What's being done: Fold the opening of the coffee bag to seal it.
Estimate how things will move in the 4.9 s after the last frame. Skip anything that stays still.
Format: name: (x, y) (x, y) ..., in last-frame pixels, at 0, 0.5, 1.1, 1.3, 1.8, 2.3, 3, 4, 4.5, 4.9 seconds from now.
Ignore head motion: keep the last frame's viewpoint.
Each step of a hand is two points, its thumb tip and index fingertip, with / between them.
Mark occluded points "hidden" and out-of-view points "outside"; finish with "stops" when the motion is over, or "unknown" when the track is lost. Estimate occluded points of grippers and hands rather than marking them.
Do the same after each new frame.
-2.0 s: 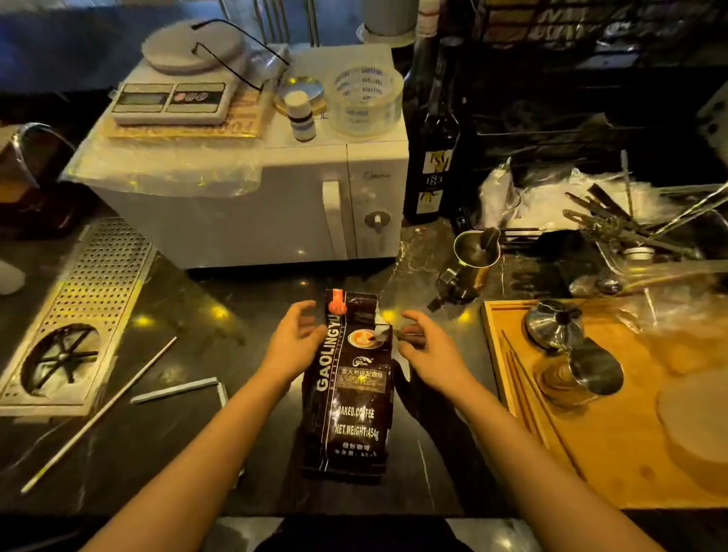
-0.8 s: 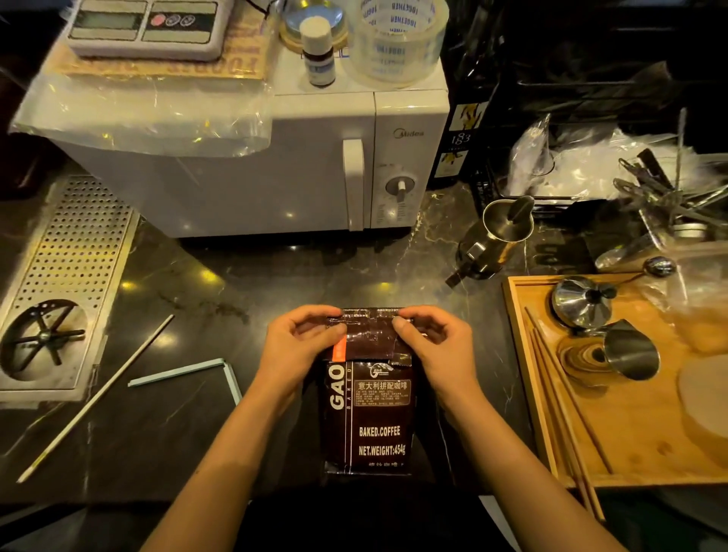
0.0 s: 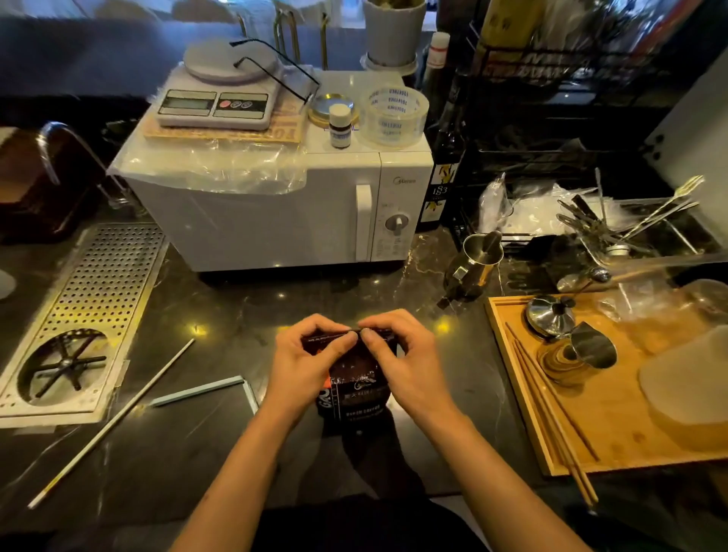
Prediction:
dark brown coffee bag: (354, 377) (351, 384) (352, 369) (353, 368) (353, 365) (351, 361) (352, 364) (351, 373) stops
left hand: (355, 336)/(354, 334) (344, 330)/(341, 336) (334, 314)/(338, 322) (330, 313)/(336, 321) (327, 311)/(336, 319) (325, 304)/(334, 319) (321, 312)/(336, 322) (342, 327)/(342, 327) (346, 332)/(346, 334) (348, 338)/(342, 337)
right hand: (364, 332)/(359, 324) (355, 330)/(352, 328) (359, 311)/(365, 312) (361, 309)/(366, 312) (378, 304)/(367, 306) (383, 298)/(367, 302) (357, 305)/(358, 300) (361, 322)/(358, 325) (360, 329)/(356, 330) (361, 331)/(359, 331)

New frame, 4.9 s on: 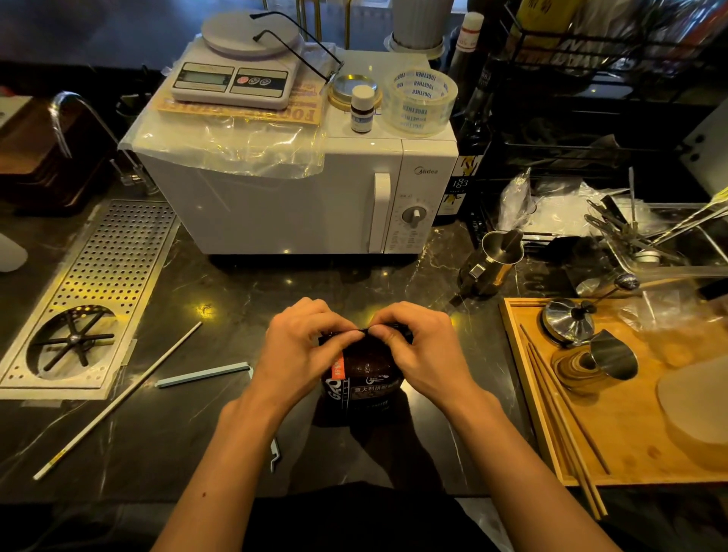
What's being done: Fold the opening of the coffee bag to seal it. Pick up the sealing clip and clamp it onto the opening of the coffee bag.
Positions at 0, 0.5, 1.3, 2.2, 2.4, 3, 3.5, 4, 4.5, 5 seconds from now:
dark brown coffee bag: (363, 373) (363, 371) (363, 370) (375, 391) (347, 411) (184, 435) (144, 432) (141, 441) (134, 445) (207, 411)
light blue sealing clip: (234, 368) (234, 368) (234, 368) (234, 368) (234, 368) (234, 368) (234, 368) (254, 414) (267, 405) (324, 386)
left hand: (359, 333)/(352, 332) (338, 331)/(336, 331) (348, 338)/(348, 327) (346, 378)/(336, 350) (312, 401)/(298, 369) (142, 436)/(118, 402) (102, 428)/(84, 400) (111, 429)/(93, 402) (110, 431)/(90, 407) (186, 387)/(174, 363)
right hand: (373, 326)/(371, 326) (394, 322)/(387, 322) (402, 319)/(400, 325) (393, 353)/(389, 343) (366, 369)/(358, 354) (258, 374)/(245, 362) (273, 384)/(252, 383) (273, 379)/(241, 371) (293, 382)/(285, 382) (364, 393)/(360, 386)

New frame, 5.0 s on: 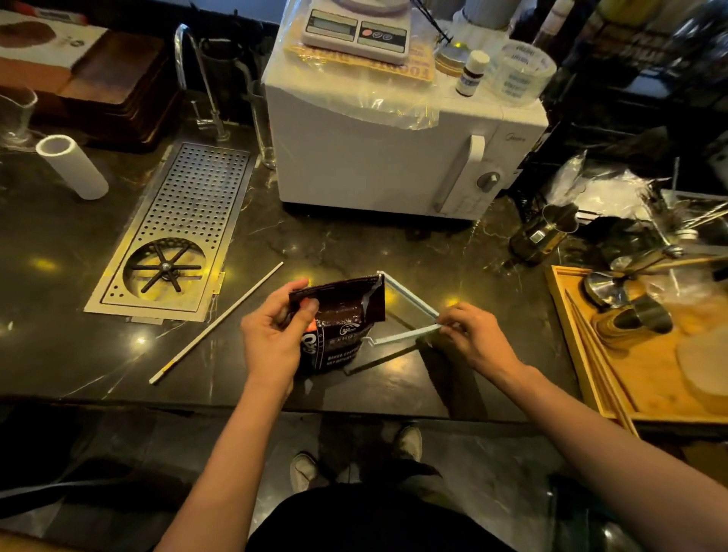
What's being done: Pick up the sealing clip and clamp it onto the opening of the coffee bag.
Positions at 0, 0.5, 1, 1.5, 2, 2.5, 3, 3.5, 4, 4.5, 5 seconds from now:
dark brown coffee bag: (336, 323) (434, 286) (449, 271) (431, 262) stops
light blue sealing clip: (415, 319) (497, 253) (488, 239) (459, 230) (447, 237) (442, 234) (441, 231) (440, 224) stops
left hand: (315, 302)/(311, 279) (418, 256)/(416, 242) (432, 238)/(434, 226) (416, 232)/(418, 223) (416, 231)/(418, 223) (416, 232)/(415, 224) (417, 236)/(382, 217) (416, 240)/(399, 206) (402, 231)/(398, 210) (396, 228)/(393, 223) (404, 236)/(392, 228)
right hand: (443, 330)/(439, 324) (511, 272)/(508, 264) (507, 251)/(504, 244) (483, 243)/(482, 237) (473, 234)/(475, 215) (457, 237)/(457, 221) (451, 237)/(453, 222) stops

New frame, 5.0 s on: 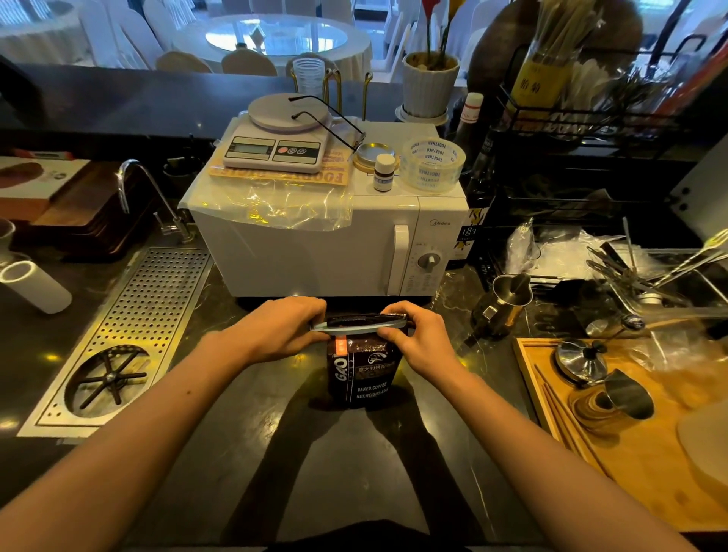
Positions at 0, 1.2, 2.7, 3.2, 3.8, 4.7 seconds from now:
light blue sealing clip: (359, 326) (342, 328) (357, 322) (354, 325) (359, 325) (364, 334)
left hand: (328, 335)/(317, 327) (341, 340)/(328, 333) (326, 329)/(324, 322) (324, 330)/(324, 327) (346, 322)/(344, 311) (360, 320)/(361, 318)
right hand: (380, 329)/(381, 317) (351, 327)/(350, 314) (395, 319)/(387, 309) (395, 322)/(388, 312) (390, 322)/(385, 312) (372, 315)/(370, 318)

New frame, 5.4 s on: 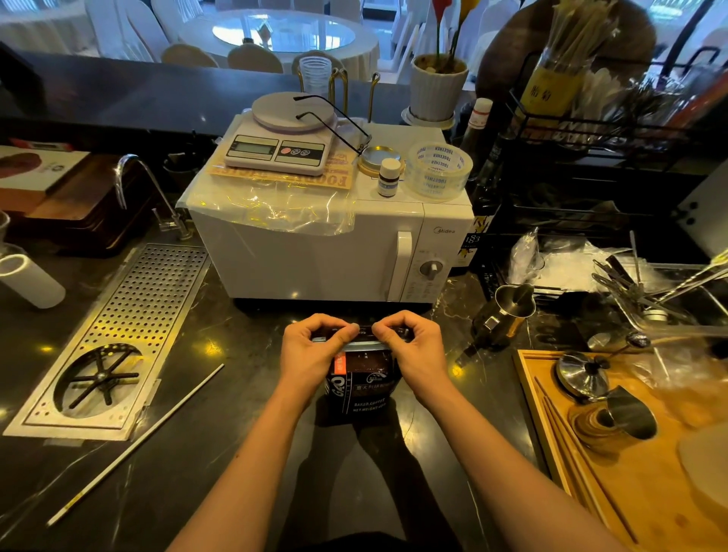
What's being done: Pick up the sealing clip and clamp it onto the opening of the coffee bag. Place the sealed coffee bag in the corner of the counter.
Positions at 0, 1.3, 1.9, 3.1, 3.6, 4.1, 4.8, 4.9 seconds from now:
dark brown coffee bag: (363, 374) (365, 374) (364, 375) (359, 338) (365, 329) (417, 254) hidden hidden
light blue sealing clip: (362, 346) (362, 344) (359, 343) (350, 297) (356, 285) (421, 193) hidden hidden
left hand: (354, 327)/(350, 327) (334, 326)/(341, 327) (334, 329)/(338, 320) (358, 381)/(322, 323) (363, 374)/(324, 310) (397, 319)/(364, 222) unknown
right hand: (378, 325)/(377, 328) (399, 326)/(389, 325) (402, 330)/(390, 329) (370, 375)/(394, 323) (375, 369)/(407, 312) (417, 314)/(484, 249) unknown

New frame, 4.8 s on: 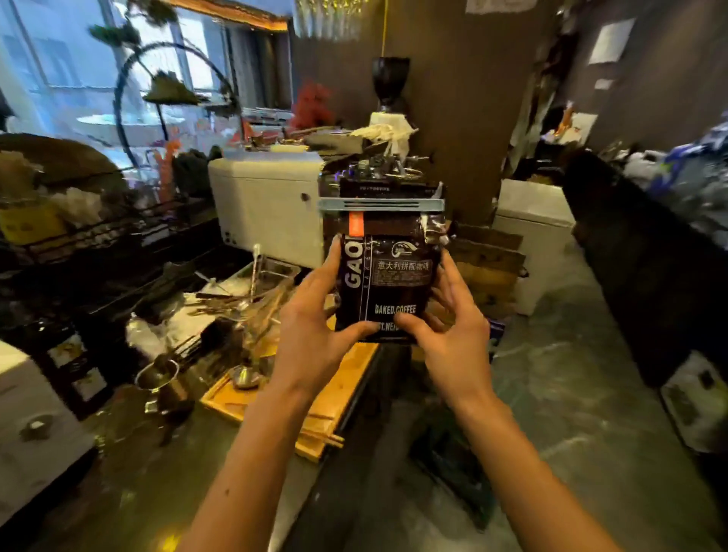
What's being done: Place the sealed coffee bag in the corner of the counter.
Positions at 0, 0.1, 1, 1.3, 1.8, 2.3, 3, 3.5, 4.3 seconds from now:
dark brown coffee bag: (387, 264) (491, 256) outside outside outside outside outside outside outside
light blue sealing clip: (381, 205) (490, 198) outside outside outside outside outside outside outside
left hand: (393, 326)/(352, 235) (477, 316)/(445, 225) outside outside outside outside outside outside outside
right hand: (408, 315)/(453, 247) (493, 308)/(545, 245) outside outside outside outside outside outside outside

